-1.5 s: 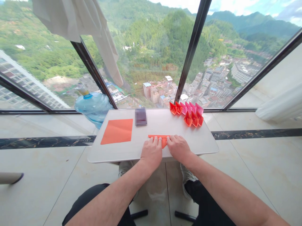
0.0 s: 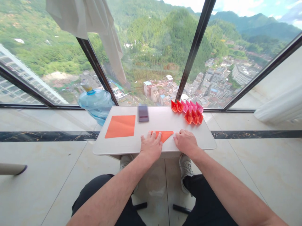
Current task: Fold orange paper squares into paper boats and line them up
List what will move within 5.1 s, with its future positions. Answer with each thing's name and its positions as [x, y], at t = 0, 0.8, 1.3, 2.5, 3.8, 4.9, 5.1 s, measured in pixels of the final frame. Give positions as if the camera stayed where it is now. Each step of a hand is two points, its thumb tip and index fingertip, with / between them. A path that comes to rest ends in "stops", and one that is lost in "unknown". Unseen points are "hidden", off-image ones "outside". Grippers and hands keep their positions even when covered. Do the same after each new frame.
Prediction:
left hand: [161, 142]/[161, 133] [167, 142]/[161, 135] [166, 142]/[162, 138] [157, 135]/[160, 134] [158, 137]/[160, 135] [151, 133]/[155, 135] [151, 134]/[154, 135]
right hand: [174, 137]/[177, 138] [170, 139]/[168, 137] [168, 137]/[167, 138] [168, 134]/[165, 134] [165, 135]/[164, 135] [173, 132]/[171, 133] [173, 132]/[170, 133]

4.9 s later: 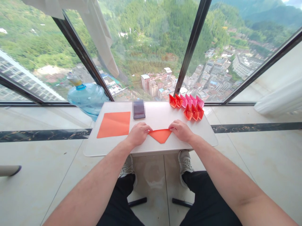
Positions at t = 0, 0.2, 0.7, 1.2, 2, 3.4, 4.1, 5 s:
left hand: [148, 130]/[152, 132] [147, 131]/[151, 132] [155, 134]/[156, 132] [154, 133]/[157, 131] [155, 133]/[157, 134] [155, 135]/[159, 135] [166, 146]/[161, 134] [167, 146]/[159, 132]
right hand: [171, 128]/[169, 130] [171, 129]/[168, 130] [162, 133]/[160, 131] [162, 130]/[160, 131] [166, 132]/[163, 134] [166, 133]/[160, 133] stops

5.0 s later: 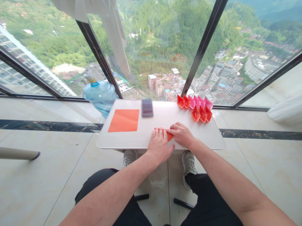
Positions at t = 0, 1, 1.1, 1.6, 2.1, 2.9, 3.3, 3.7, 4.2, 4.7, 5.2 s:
left hand: [173, 145]/[165, 131] [173, 144]/[169, 131] [173, 144]/[169, 130] [173, 144]/[170, 130] [174, 138]/[168, 130] [170, 130]/[170, 131] [169, 132]/[170, 134] [173, 137]/[172, 135] [172, 139]/[173, 135] [171, 139]/[171, 135] [170, 139]/[168, 130]
right hand: [172, 132]/[167, 132] [176, 130]/[172, 131] [175, 129]/[173, 131] [179, 130]/[176, 130] [179, 129]/[178, 131] [179, 129]/[177, 131] [179, 130]/[177, 132] [180, 133]/[178, 135] [182, 134]/[176, 132] [174, 135]/[170, 132] [170, 136]/[168, 133]

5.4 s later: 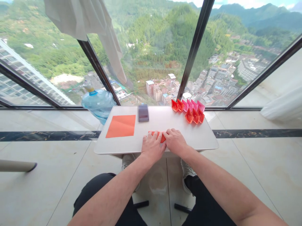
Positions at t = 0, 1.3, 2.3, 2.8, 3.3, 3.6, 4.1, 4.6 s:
folded orange paper: [161, 136] [159, 124] [160, 129] [162, 131] [160, 130] [159, 129] [161, 126] [159, 125]
left hand: [166, 142]/[163, 133] [159, 126]/[152, 124] [163, 126]/[160, 122] [161, 131]/[163, 124] [158, 129]/[160, 125] [159, 128]/[159, 121] [158, 123]/[158, 118] [159, 127]/[158, 117]
right hand: [166, 139]/[165, 137] [163, 129]/[165, 131] [160, 131]/[162, 131] [163, 128]/[162, 128] [165, 130]/[161, 124] [167, 128]/[159, 122] [167, 129]/[160, 120] [161, 131]/[158, 117]

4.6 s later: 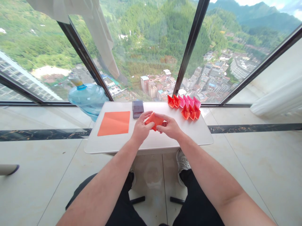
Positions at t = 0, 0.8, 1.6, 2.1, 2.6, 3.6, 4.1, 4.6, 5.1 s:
folded orange paper: [155, 122] [157, 121] [157, 124] [158, 128] [158, 131] [157, 128] [158, 128] [157, 128] [156, 131]
left hand: [154, 124]/[153, 114] [157, 128]/[156, 128] [155, 120]/[154, 116] [155, 123]/[155, 122] [156, 123]/[157, 123] [155, 121]/[155, 122] [154, 121]/[154, 123] [155, 120]/[154, 123] [155, 123]/[153, 125]
right hand: [157, 128]/[154, 114] [158, 128]/[155, 113] [160, 121]/[159, 121] [157, 120]/[159, 124] [159, 122]/[159, 123] [157, 121]/[157, 120] [157, 121]/[158, 121] [157, 122]/[157, 122] [156, 124]/[156, 124]

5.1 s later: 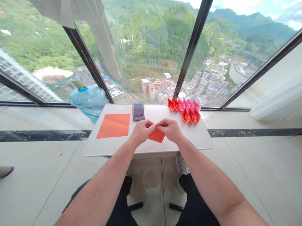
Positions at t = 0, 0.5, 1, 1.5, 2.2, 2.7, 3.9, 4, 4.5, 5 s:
folded orange paper: [157, 134] [156, 128] [153, 127] [156, 126] [156, 126] [150, 122] [155, 116] [155, 116] [156, 117] [153, 122]
left hand: [155, 126]/[154, 129] [151, 121]/[150, 123] [149, 122]/[149, 123] [150, 120]/[149, 122] [150, 121]/[148, 123] [143, 120]/[142, 122] [152, 122]/[150, 123] [152, 122]/[149, 123] [153, 124]/[152, 124] [158, 122]/[157, 119]
right hand: [157, 127]/[157, 127] [157, 124]/[159, 122] [159, 125]/[160, 126] [162, 121]/[163, 116] [160, 122]/[162, 122] [155, 125]/[158, 119] [155, 122]/[157, 117] [155, 121]/[157, 118] [159, 118]/[160, 120] [157, 124]/[158, 127]

